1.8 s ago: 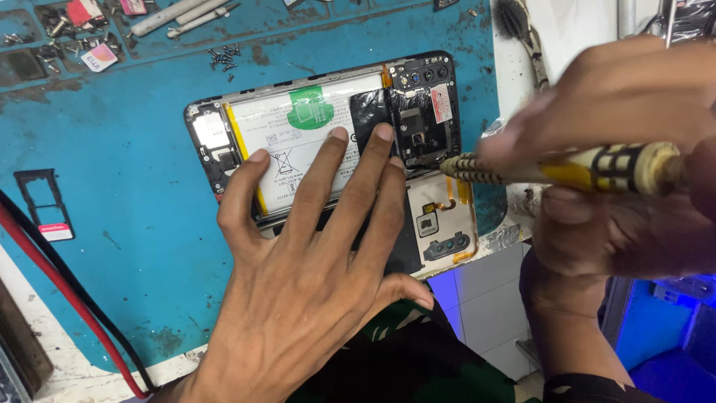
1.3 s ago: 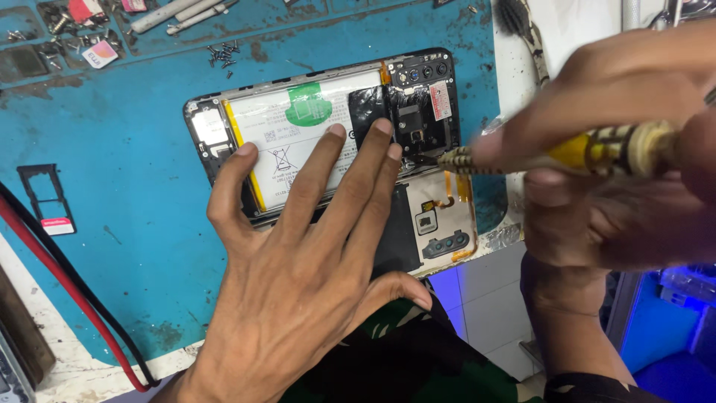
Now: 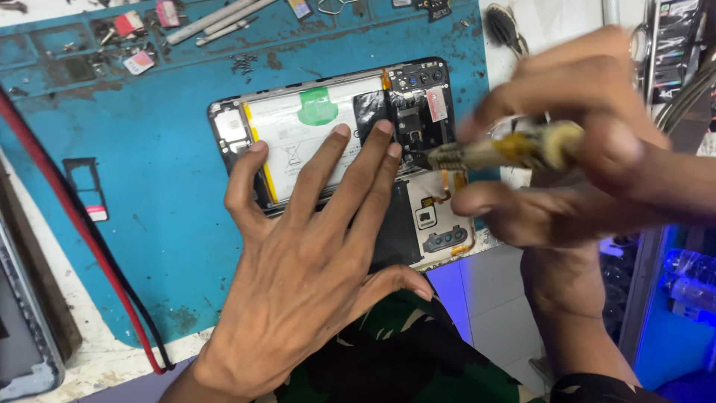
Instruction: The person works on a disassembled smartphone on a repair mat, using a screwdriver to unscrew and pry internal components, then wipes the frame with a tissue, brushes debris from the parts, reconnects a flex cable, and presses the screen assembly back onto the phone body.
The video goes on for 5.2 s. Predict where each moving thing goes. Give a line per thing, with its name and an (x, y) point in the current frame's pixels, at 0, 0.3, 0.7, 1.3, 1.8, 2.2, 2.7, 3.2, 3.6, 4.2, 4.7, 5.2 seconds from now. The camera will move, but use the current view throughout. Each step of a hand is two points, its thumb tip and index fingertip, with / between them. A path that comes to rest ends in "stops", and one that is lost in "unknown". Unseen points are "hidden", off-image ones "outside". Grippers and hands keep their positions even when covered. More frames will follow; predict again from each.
yellow-handled screwdriver tool: (498, 151) (551, 87) (601, 27) stops
smartphone body with screen and battery: (331, 140) (350, 125) (340, 133) (338, 126) (369, 191) (365, 196) (362, 197) (366, 199) stops
left hand: (431, 292)/(382, 158) (440, 291)/(396, 147) (285, 229)/(184, 150) (281, 203)/(137, 121) (298, 226)/(281, 196) (296, 243)/(288, 207) (306, 237)/(288, 206) (300, 246)/(288, 208) (303, 243)/(289, 209) (298, 250)/(287, 208) (297, 254)/(293, 213) (297, 254)/(294, 219)
right hand: (499, 178)/(479, 120) (553, 115)/(536, 83) (599, 73)/(621, 30) (448, 142)/(497, 81) (467, 176)/(528, 122) (435, 202)/(465, 179) (441, 199)/(466, 179) (438, 200)/(464, 184) (430, 206)/(456, 195) (415, 211)/(429, 206) (416, 219)/(435, 212) (417, 226)/(439, 216)

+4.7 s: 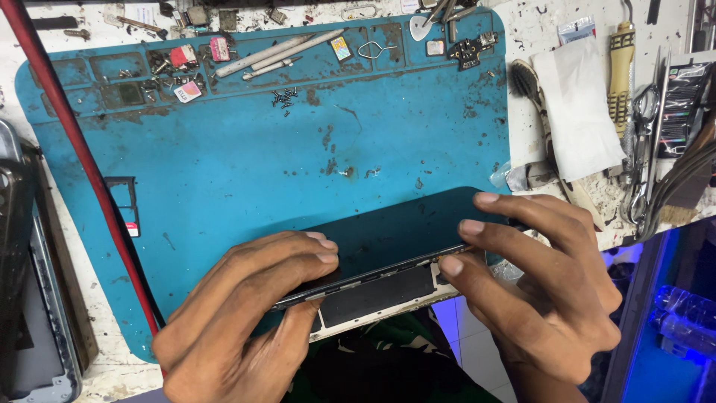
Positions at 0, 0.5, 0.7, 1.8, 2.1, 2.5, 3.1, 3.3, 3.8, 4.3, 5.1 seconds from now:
smartphone body with screen and battery: (389, 241) (389, 241) (387, 242) (387, 242) (387, 242) (392, 245) (380, 290) (372, 294) (376, 291) (377, 282) (400, 286)
left hand: (317, 289)/(318, 250) (315, 288)/(317, 255) (312, 292)/(320, 255) (310, 285)/(315, 254) (312, 285)/(310, 252) (311, 281)/(308, 253) (330, 343)/(340, 332) (331, 367)/(348, 333) (358, 366)/(335, 255) (361, 345)/(349, 252) (400, 332)/(345, 312)
right hand: (433, 261)/(455, 259) (433, 267)/(458, 264) (458, 265)/(496, 257) (469, 254)/(490, 243) (462, 250)/(485, 238) (543, 283)/(541, 171) (458, 334)/(398, 227) (449, 328)/(384, 225) (421, 339)/(385, 244) (421, 329)/(385, 243) (453, 328)/(490, 240)

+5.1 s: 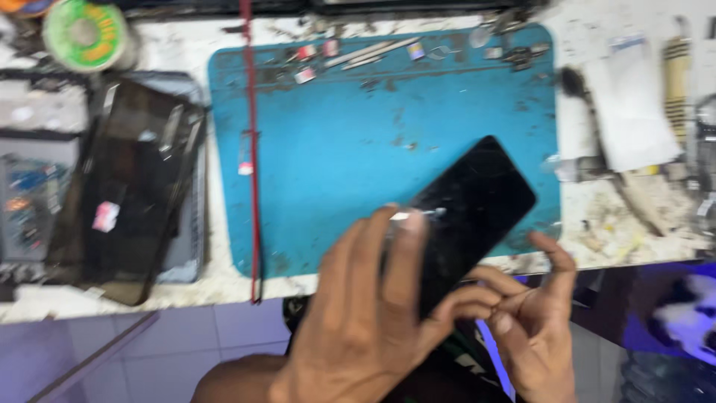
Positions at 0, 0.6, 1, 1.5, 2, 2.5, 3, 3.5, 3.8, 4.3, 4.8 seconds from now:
smartphone body with screen and battery: (447, 229) (500, 187) (465, 207) (437, 213) (426, 224) (446, 243) (451, 253) (446, 259) (450, 267) (426, 253) (420, 254)
left hand: (444, 291)/(401, 223) (464, 400)/(430, 335) (381, 277)/(303, 170) (385, 271)/(338, 169) (400, 285)/(351, 205) (387, 282)/(375, 245) (387, 276)/(375, 244) (385, 286)/(377, 262) (391, 301)/(382, 269) (394, 303)/(368, 269) (414, 277)/(402, 243)
right hand: (498, 311)/(542, 235) (536, 245)/(622, 113) (523, 203)/(465, 113) (489, 257)/(468, 157) (486, 286)/(469, 186) (485, 251)/(486, 213) (503, 273)/(485, 235) (470, 264)/(459, 227) (474, 275)/(453, 228) (469, 244)/(470, 208) (444, 265)/(458, 233)

